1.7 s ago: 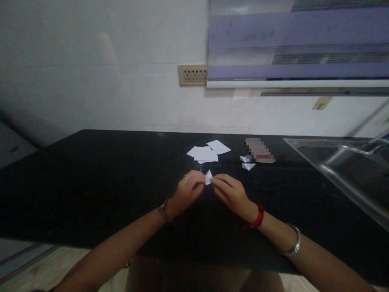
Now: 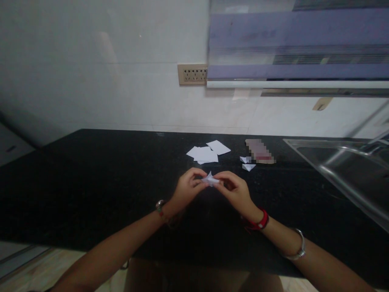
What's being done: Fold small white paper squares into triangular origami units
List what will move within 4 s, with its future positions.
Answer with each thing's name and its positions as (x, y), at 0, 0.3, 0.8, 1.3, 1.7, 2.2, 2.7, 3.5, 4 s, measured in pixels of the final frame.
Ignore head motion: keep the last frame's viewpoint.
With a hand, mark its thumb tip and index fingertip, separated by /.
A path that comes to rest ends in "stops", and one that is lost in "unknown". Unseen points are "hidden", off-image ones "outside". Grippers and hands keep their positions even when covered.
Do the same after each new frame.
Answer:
small folded white paper: (210, 179) (211, 186) (210, 186) (211, 187) (208, 188) (207, 189) (209, 188) (210, 181) (210, 186)
left hand: (208, 184)/(206, 178) (204, 186)/(208, 188) (203, 186)/(207, 185) (209, 185)/(208, 186) (204, 183)/(205, 186) (202, 183)/(204, 186) (206, 182)/(207, 186) (209, 186)/(206, 181) (208, 185)/(207, 186)
right hand: (216, 185)/(214, 179) (217, 188)/(212, 186) (218, 190)/(213, 189) (218, 192)/(211, 193) (215, 193)/(210, 195) (215, 194)/(211, 195) (217, 192)/(210, 190) (212, 188)/(213, 177) (212, 187)/(211, 184)

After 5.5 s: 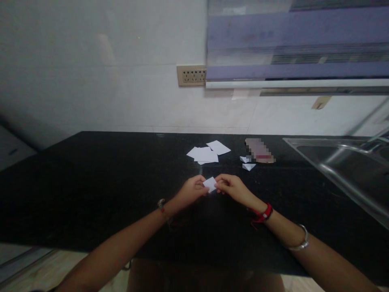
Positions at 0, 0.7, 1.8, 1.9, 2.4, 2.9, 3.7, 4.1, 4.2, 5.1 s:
left hand: (210, 190)/(208, 187) (212, 191)/(208, 189) (208, 184)/(206, 190) (207, 182)/(205, 189) (208, 186)/(205, 183) (208, 185)/(206, 179) (208, 191)/(209, 189) (208, 190)/(209, 190) (208, 190)/(209, 190) (206, 184)/(205, 186)

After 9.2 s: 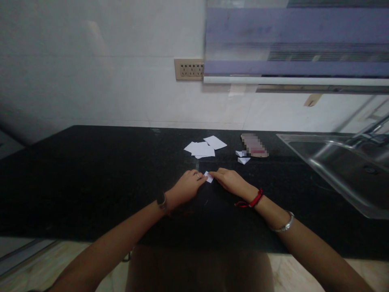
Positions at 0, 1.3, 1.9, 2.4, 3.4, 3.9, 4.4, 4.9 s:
left hand: (199, 183)/(208, 179) (200, 181)/(210, 178) (200, 181)/(209, 178) (202, 181)/(207, 176) (203, 177)/(204, 176) (202, 178)/(203, 179) (197, 180)/(200, 183) (193, 182)/(203, 183)
right hand: (216, 178)/(210, 175) (218, 180)/(209, 178) (219, 179)/(211, 178) (217, 181)/(210, 177) (212, 176)/(209, 175) (213, 179)/(210, 180) (213, 185)/(210, 185) (215, 185)/(210, 185)

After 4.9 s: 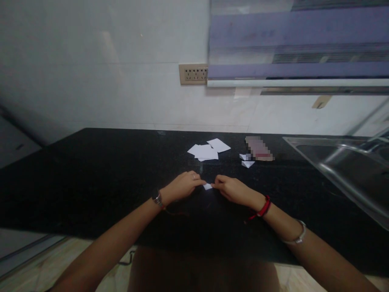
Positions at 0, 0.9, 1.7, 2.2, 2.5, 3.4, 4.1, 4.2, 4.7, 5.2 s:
small folded white paper: (208, 187) (209, 186) (208, 185) (209, 180) (208, 180) (208, 177) (208, 179) stops
left hand: (196, 185)/(206, 186) (196, 187)/(208, 187) (199, 184)/(207, 182) (204, 182)/(205, 180) (204, 180)/(203, 182) (207, 179)/(205, 175) (208, 180)/(207, 177) (207, 181)/(207, 177) (206, 181)/(207, 179) (204, 179)/(208, 180)
right hand: (218, 188)/(213, 189) (219, 189)/(211, 188) (215, 187)/(213, 187) (216, 180)/(214, 183) (212, 184)/(210, 181) (210, 182)/(207, 176) (210, 182)/(206, 177) (211, 182)/(206, 177) (214, 179)/(210, 178) (214, 177)/(212, 176)

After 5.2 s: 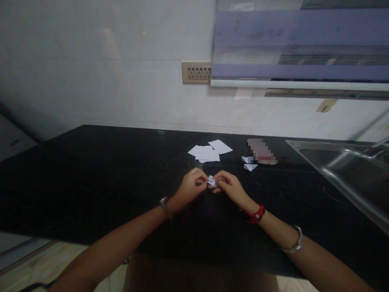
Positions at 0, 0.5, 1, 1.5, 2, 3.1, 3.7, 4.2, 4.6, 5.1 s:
right hand: (215, 181)/(214, 180) (211, 185)/(212, 178) (212, 185)/(212, 179) (212, 182)/(212, 185) (211, 187)/(212, 182) (213, 183)/(213, 186) (212, 186)/(212, 187) (214, 185)/(217, 190) (214, 184)/(212, 186) (214, 184)/(212, 186)

